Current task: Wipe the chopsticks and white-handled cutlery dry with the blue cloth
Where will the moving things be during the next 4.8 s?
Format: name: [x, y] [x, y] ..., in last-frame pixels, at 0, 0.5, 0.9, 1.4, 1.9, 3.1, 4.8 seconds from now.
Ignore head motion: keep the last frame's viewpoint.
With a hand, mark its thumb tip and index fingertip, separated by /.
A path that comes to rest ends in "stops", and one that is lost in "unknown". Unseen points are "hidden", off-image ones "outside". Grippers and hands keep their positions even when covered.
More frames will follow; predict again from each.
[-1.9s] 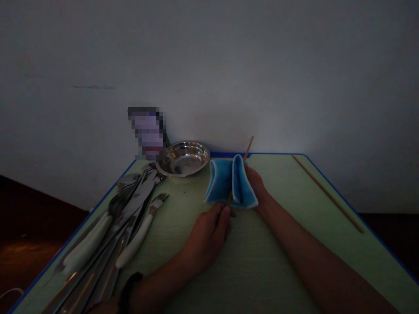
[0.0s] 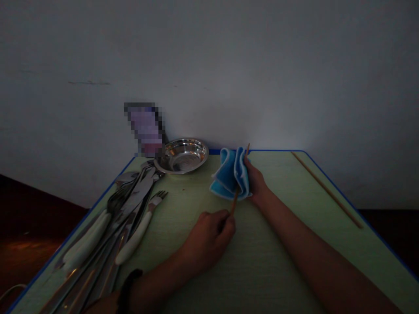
blue cloth: hidden [235, 172] [234, 173] [233, 173] [233, 173] [236, 172] [247, 168]
left hand: [234, 217]/[227, 236] [235, 210]/[231, 228] [236, 211]/[230, 230] [236, 212]/[231, 229] [235, 210]/[230, 228] [234, 212]/[235, 223] [234, 213]/[230, 238]

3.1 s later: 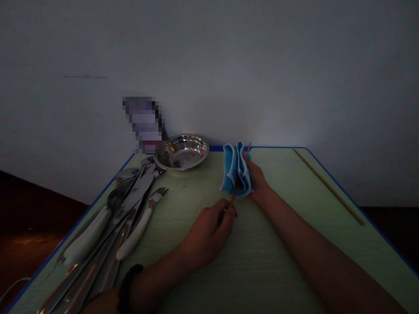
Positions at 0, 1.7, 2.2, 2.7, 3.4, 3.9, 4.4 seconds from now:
blue cloth: [236, 169] [248, 165] [257, 160] [262, 160] [270, 158] [262, 161] [254, 164]
wooden chopstick: [237, 186] [242, 187] [249, 187] [245, 188] [258, 186] [250, 183] [252, 189]
left hand: [234, 209]/[236, 220] [234, 209]/[230, 234] [238, 217]/[233, 237] [240, 221]/[236, 237] [249, 229]/[244, 225] [245, 220]/[242, 225] [243, 235]/[237, 243]
right hand: [242, 153]/[236, 162] [257, 152]/[255, 158] [266, 149]/[261, 152] unknown

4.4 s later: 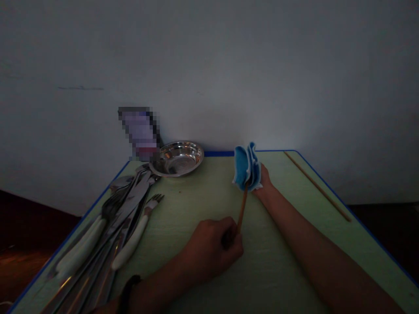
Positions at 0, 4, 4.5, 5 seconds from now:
blue cloth: [247, 167] [256, 162] [240, 166] [251, 162]
wooden chopstick: [245, 192] [246, 189] [240, 181] [249, 185]
left hand: [238, 237]/[233, 246] [232, 220]/[236, 226] [233, 215]/[234, 205] [239, 226]/[244, 221]
right hand: [251, 152]/[249, 159] [262, 151]/[257, 153] [252, 152]/[244, 155] [257, 150]/[253, 153]

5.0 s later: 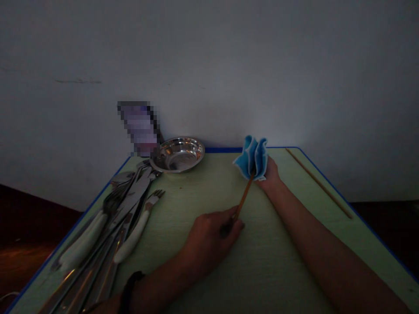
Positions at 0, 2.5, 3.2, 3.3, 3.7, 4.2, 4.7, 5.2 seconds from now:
blue cloth: [252, 159] [252, 170] [265, 205] [274, 202] [265, 202] [269, 195] [290, 204] [274, 214]
wooden chopstick: [250, 181] [245, 169] [247, 169] [238, 167] [252, 174] [250, 166] [255, 174] [267, 182]
left hand: [240, 222]/[245, 217] [235, 213]/[227, 226] [191, 140]/[191, 143] [177, 150]/[177, 151] [196, 173]/[192, 182] [196, 151]/[194, 161] [189, 179]/[203, 179] [205, 195]/[208, 203]
right hand: [259, 146]/[254, 149] [241, 146]/[228, 163] [236, 175]/[241, 184] [245, 179]/[249, 187] [239, 184]/[243, 189] [241, 171]/[249, 179] [255, 184]/[254, 190] [239, 197]/[244, 201]

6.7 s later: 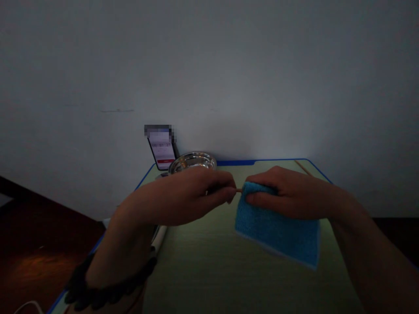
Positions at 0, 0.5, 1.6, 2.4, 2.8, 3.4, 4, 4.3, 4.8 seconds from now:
blue cloth: [279, 226] [280, 234] [287, 234] [285, 232] [289, 236] [288, 229] [286, 232] [289, 233] [272, 215]
wooden chopstick: [288, 199] [292, 204] [291, 203] [276, 200] [280, 202] [265, 194] [288, 197] [288, 197] [282, 192]
left hand: [238, 193]/[228, 208] [239, 197]/[231, 212] [240, 198]/[233, 212] [232, 189]/[217, 212] [229, 193]/[223, 213] [218, 185]/[215, 194] [237, 193]/[229, 216] [232, 202]/[235, 216] [234, 184]/[235, 193]
right hand: [247, 200]/[256, 207] [244, 202]/[258, 211] [244, 199]/[262, 208] [249, 204]/[246, 210] [244, 198]/[250, 212] [250, 196]/[257, 205] [242, 199]/[259, 210] [243, 199]/[262, 209] [242, 186]/[254, 196]

